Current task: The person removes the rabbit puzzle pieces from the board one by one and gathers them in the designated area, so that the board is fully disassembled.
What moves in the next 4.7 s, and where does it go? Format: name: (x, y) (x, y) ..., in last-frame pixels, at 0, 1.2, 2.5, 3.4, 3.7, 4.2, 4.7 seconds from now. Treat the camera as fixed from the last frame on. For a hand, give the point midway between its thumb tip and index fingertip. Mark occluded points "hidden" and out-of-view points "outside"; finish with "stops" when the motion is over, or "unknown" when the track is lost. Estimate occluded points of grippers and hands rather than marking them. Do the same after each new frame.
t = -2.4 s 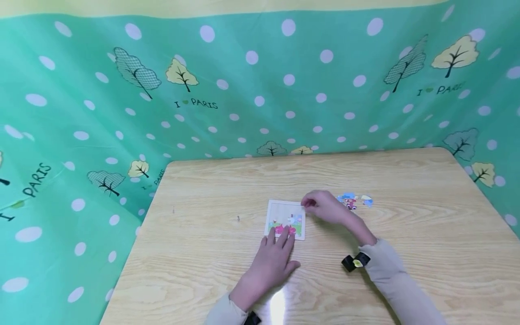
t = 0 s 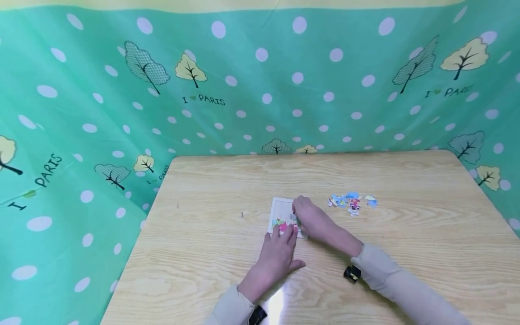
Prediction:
white and pale blue puzzle piece: (296, 218) (298, 220) (323, 204) (357, 214) stops
green and pink corner puzzle piece: (299, 229) (299, 229) hidden hidden hidden (315, 202) (332, 199)
right hand: (296, 216) (293, 221) (319, 204) (307, 213) (298, 219) (313, 203) (329, 197)

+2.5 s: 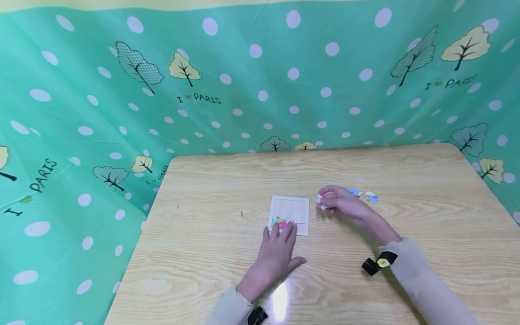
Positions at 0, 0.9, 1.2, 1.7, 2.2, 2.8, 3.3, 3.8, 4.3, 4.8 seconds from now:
white and pale blue puzzle piece: (321, 202) (356, 211) (356, 211) (356, 211) (356, 211) (356, 211) (356, 211) (356, 211) (356, 211) hidden
green and pink corner puzzle piece: hidden hidden hidden (314, 200) (331, 196) (332, 204) (334, 210) (334, 210) (334, 210) hidden
bright pink puzzle piece: (284, 226) (284, 226) (284, 226) (284, 226) (284, 226) (284, 226) (285, 224) (287, 224) (286, 221) (328, 218)
left hand: (299, 244) (299, 244) (298, 245) (298, 245) (297, 244) (277, 233) (277, 234) (276, 237) (276, 237) (276, 230)
right hand: (318, 201) (306, 211) (297, 217) (312, 201) (328, 194) (316, 204) (285, 226) (284, 227) (287, 227) (317, 203)

